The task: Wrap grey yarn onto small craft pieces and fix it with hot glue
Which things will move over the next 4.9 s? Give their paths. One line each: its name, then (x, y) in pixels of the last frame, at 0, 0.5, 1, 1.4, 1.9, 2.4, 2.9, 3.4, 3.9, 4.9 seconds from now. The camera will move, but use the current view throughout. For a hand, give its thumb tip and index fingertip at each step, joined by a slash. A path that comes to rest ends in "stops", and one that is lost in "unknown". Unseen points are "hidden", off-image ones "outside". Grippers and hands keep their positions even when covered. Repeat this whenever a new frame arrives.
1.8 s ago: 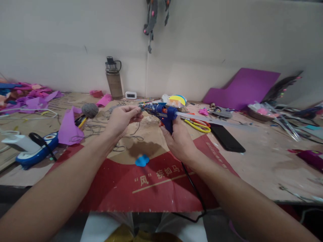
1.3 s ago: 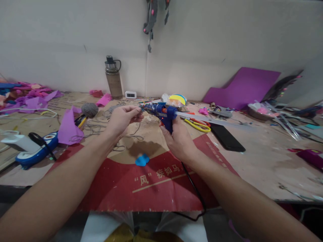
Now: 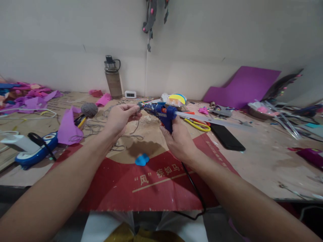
small blue craft piece wrapped in grey yarn: (139, 106) (138, 106) (144, 108) (144, 107) (147, 111) (146, 111) (147, 111) (148, 113) stops
blue hot glue gun: (164, 111) (171, 108) (168, 124) (175, 123) hidden hidden hidden hidden hidden hidden
left hand: (141, 106)/(140, 108) (139, 106)/(138, 109) (144, 109)/(144, 108) (143, 108)/(143, 108) (146, 113)/(145, 112) (147, 113)/(145, 113) (147, 112)/(146, 112) (147, 114)/(146, 114) (146, 112)/(145, 113) (147, 113)/(146, 115)
right hand: (162, 125)/(160, 114) (167, 122)/(166, 116) (168, 118)/(173, 119) (142, 115)/(152, 109) (152, 110)/(153, 113) (151, 109)/(151, 114) (151, 109)/(151, 118) (151, 109)/(149, 119) (150, 111)/(148, 119) (151, 111)/(150, 116)

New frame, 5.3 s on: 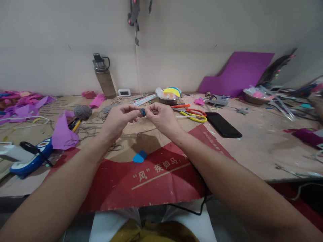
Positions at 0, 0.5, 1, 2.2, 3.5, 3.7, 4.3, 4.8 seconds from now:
small blue craft piece wrapped in grey yarn: (143, 112) (139, 114) (141, 115) (140, 117) (139, 111) (138, 109) (130, 103) (127, 104)
left hand: (141, 112)/(142, 111) (139, 113)/(139, 115) (141, 114)/(141, 117) (141, 116)/(140, 119) (138, 110)/(138, 112) (138, 109)/(136, 111) (129, 103)/(128, 104) (126, 103)/(126, 105)
right hand: (144, 111)/(147, 115) (141, 113)/(142, 115) (144, 112)/(145, 114) (141, 114)/(143, 119) (144, 111)/(145, 118) (141, 114)/(142, 122) (137, 124)/(136, 131) (163, 117)/(169, 119)

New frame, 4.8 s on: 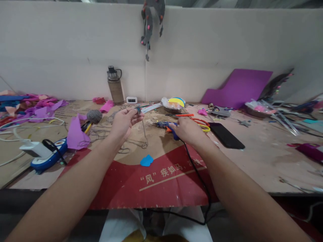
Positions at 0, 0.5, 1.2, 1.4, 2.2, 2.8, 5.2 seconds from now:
blue hot glue gun: (171, 126) (168, 123) (159, 112) (160, 113) (162, 112) (162, 112) (166, 130)
scissors with yellow and red handles: (200, 125) (200, 125) (200, 125) (200, 125) (200, 125) (200, 125) (179, 114)
right hand: (169, 124)/(174, 126) (170, 128)/(170, 128) (160, 122)/(159, 116) (159, 124)/(158, 116) (160, 124)/(159, 115) (160, 123)/(160, 116) (173, 127)/(170, 110)

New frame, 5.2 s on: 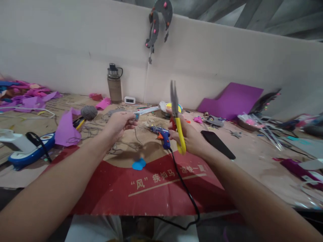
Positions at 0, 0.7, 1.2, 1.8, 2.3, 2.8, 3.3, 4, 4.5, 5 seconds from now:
scissors with yellow and red handles: (177, 120) (164, 133) (164, 133) (164, 133) (164, 133) (162, 135) (162, 133) stops
right hand: (169, 132)/(168, 115) (162, 138)/(158, 139) (163, 138)/(159, 141) (162, 139)/(160, 142) (161, 138)/(159, 141) (160, 139)/(157, 137) (167, 136)/(163, 128) stops

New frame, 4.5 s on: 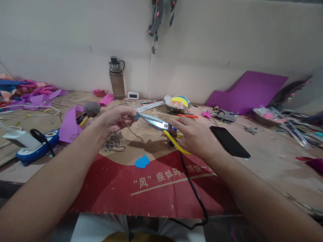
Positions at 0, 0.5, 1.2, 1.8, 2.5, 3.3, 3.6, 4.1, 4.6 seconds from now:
small blue craft piece wrapped in grey yarn: (137, 116) (136, 116) (136, 117) (134, 121) (133, 122) (133, 123) (133, 122) stops
left hand: (135, 116)/(133, 116) (135, 116)/(135, 114) (135, 118)/(136, 117) (134, 121)/(130, 119) (135, 122)/(128, 120) (135, 123)/(128, 121) (135, 122)/(129, 119) stops

